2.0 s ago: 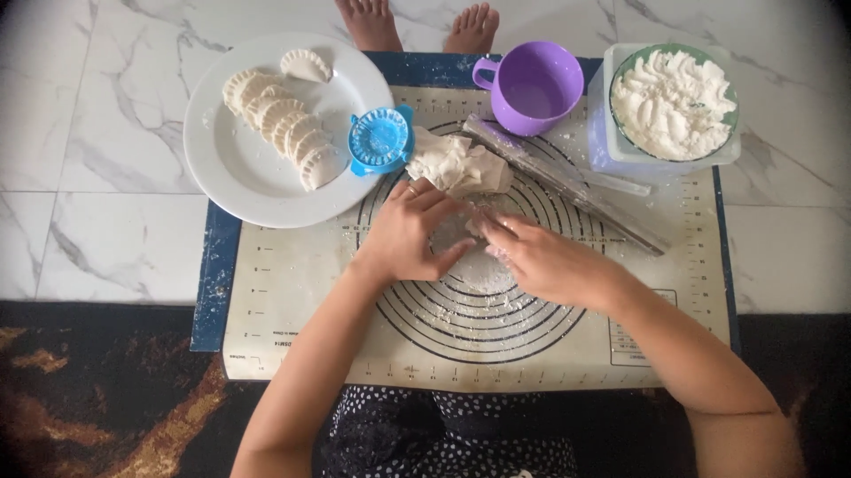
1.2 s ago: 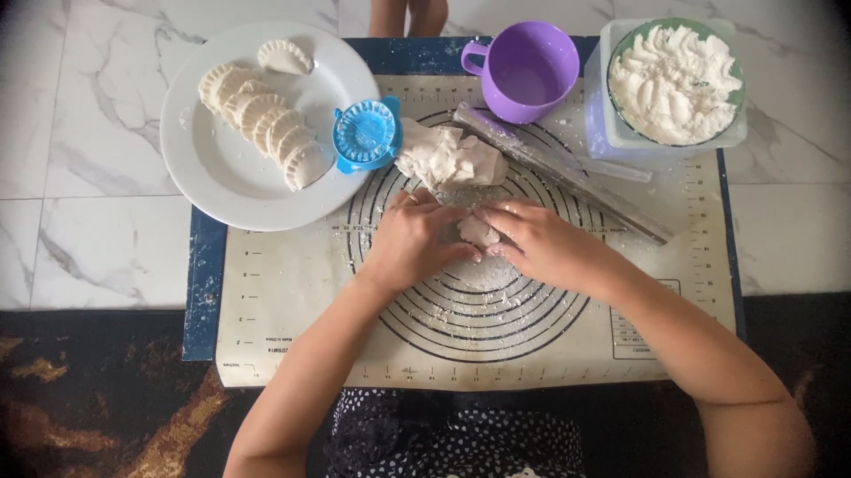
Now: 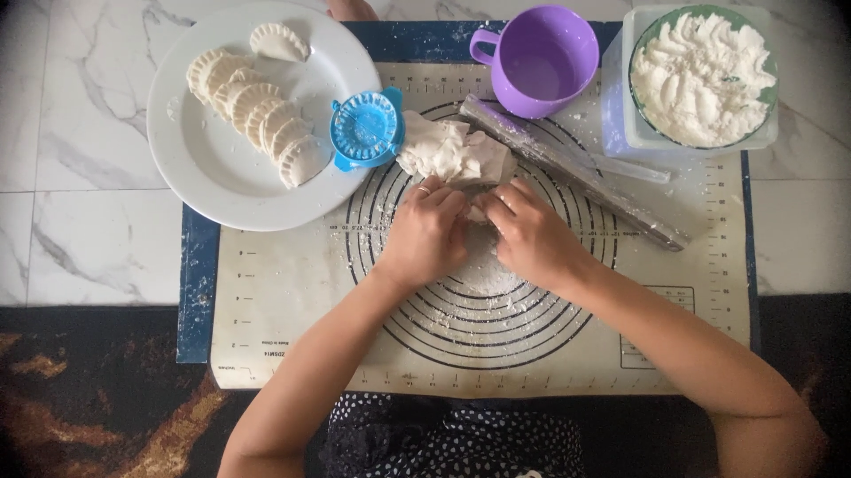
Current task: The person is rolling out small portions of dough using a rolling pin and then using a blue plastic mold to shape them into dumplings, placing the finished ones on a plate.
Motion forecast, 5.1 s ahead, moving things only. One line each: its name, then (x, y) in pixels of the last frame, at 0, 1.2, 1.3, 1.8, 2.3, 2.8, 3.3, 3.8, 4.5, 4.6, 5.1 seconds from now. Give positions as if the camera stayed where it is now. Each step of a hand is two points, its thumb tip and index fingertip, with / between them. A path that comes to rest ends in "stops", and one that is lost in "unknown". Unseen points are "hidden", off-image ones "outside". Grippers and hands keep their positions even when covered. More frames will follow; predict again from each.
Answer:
small piece of white dough: (476, 212) (484, 234) (484, 234) (477, 218) (485, 227) (475, 230) (477, 227) (477, 230) (467, 223) (467, 222) (466, 235)
left hand: (465, 215)/(462, 215) (484, 236)/(466, 230) (482, 232)/(468, 226) (465, 218)/(466, 220) (463, 223)/(465, 211) (477, 261)/(460, 201) (475, 256)/(466, 198) (472, 255)/(467, 195) (464, 232)/(462, 191) (459, 232)/(460, 190) (470, 244)/(459, 204)
right hand: (504, 214)/(482, 206) (509, 234)/(490, 224) (510, 228)/(488, 219) (508, 219)/(480, 205) (530, 244)/(489, 212) (496, 252)/(474, 212) (493, 246)/(474, 205) (501, 244)/(475, 209) (497, 227)/(464, 215) (497, 223)/(465, 214) (499, 243)/(459, 216)

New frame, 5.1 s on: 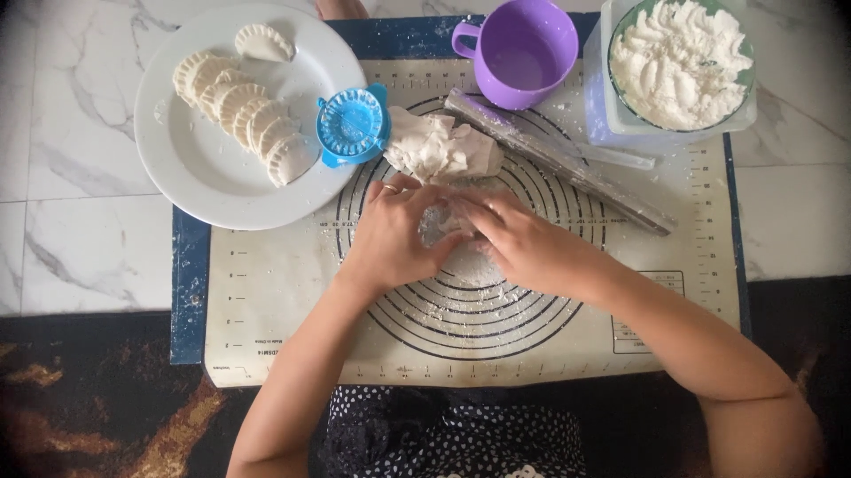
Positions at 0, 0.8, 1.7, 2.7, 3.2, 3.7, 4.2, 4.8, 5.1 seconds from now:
small piece of white dough: (459, 227) (467, 223) (466, 215) (468, 220) (466, 220) (480, 230) (474, 226) stops
left hand: (463, 237)/(451, 198) (462, 232)/(459, 219) (447, 226)/(445, 222) (462, 223)/(459, 219) (465, 236)/(457, 215) (462, 228)/(461, 212) (457, 233)/(459, 190) (473, 245)/(461, 196) (461, 235)/(457, 192)
right hand: (491, 234)/(451, 209) (487, 225)/(467, 208) (487, 220)/(470, 202) (499, 216)/(467, 203) (497, 234)/(473, 215) (501, 243)/(482, 218) (491, 243)/(468, 209) (489, 238)/(462, 208) (489, 227)/(462, 208)

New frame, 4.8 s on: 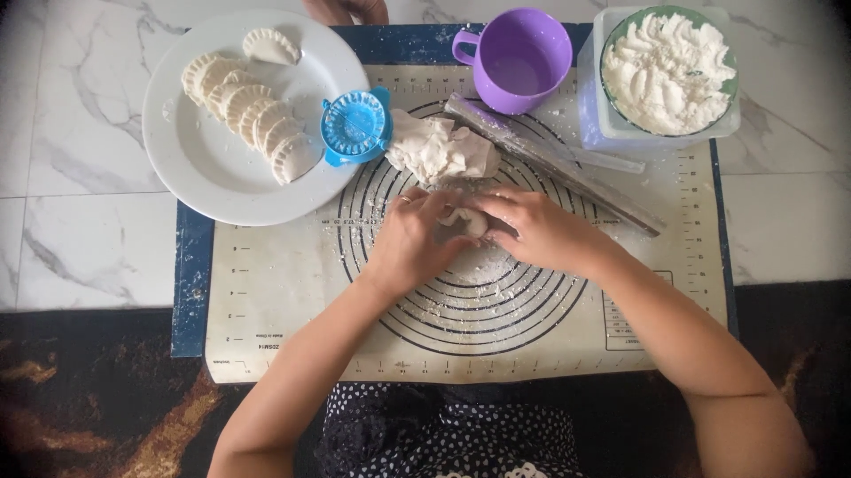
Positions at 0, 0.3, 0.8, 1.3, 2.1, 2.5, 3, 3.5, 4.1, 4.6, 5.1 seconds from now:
small piece of white dough: (471, 219) (470, 220) (467, 210) (458, 223) (478, 201) (449, 227) (450, 218) (436, 237) (428, 240) (469, 231) (455, 219)
left hand: (473, 243)/(462, 195) (461, 233)/(458, 190) (457, 221)/(456, 192) (450, 206)/(447, 194) (459, 206)/(460, 190) (424, 198)/(425, 186) (419, 192)/(422, 173) (396, 188)/(390, 165) (410, 208)/(397, 187) (458, 247)/(451, 213) (463, 226)/(446, 201)
right hand: (489, 235)/(463, 205) (489, 225)/(463, 205) (493, 212)/(465, 197) (494, 223)/(468, 223) (473, 200)/(470, 182) (457, 229)/(447, 218) (460, 228)/(445, 211) (449, 240)/(428, 241) (438, 242)/(426, 242) (476, 236)/(459, 216) (480, 219)/(458, 212)

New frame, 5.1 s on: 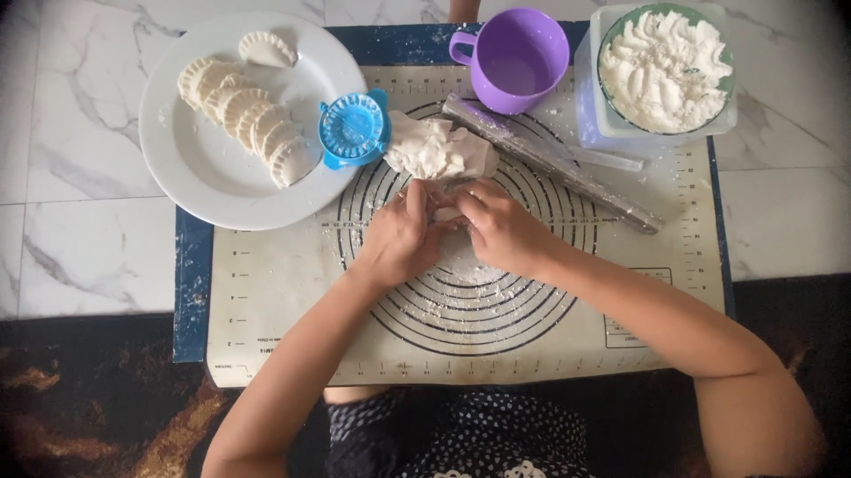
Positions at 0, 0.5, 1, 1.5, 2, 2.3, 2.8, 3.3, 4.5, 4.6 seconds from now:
small piece of white dough: (447, 214) (449, 212) (468, 222) (456, 216) (459, 207) (466, 224) (465, 227) (464, 216) stops
left hand: (455, 220)/(437, 196) (452, 219)/(437, 188) (456, 224)/(450, 210) (452, 229)/(441, 214) (452, 221)/(440, 214) (461, 231)/(446, 218) (459, 237)/(449, 221) (459, 223)/(450, 217) (465, 226)/(456, 216) (468, 222)/(456, 216)
right hand: (472, 213)/(450, 206) (473, 210)/(450, 200) (494, 231)/(472, 210) (473, 222)/(455, 200) (479, 208)/(451, 189) (492, 232)/(468, 217) (487, 235)/(471, 213) (491, 216)/(465, 202) stops

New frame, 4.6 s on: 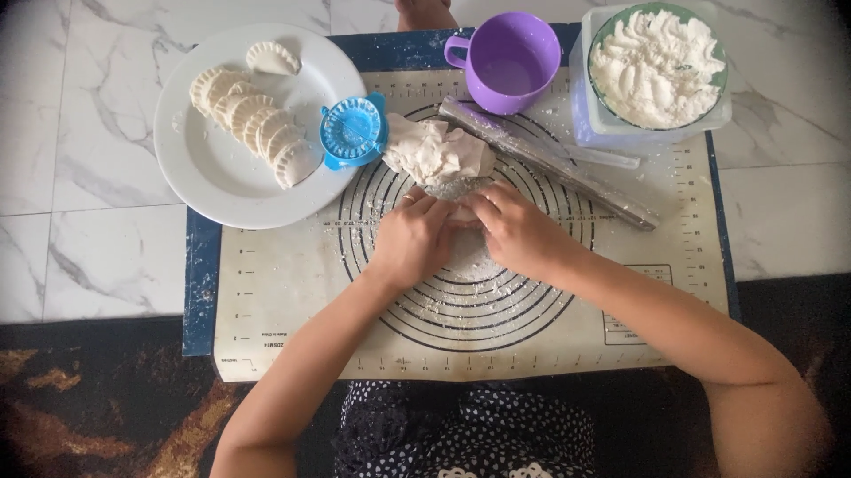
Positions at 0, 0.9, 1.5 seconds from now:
small piece of white dough: (461, 212) (479, 220) (465, 222)
left hand: (464, 218)/(453, 213) (451, 216)/(456, 203) (466, 244)/(463, 192)
right hand: (485, 216)/(463, 200) (511, 232)/(477, 208) (483, 223)/(459, 203)

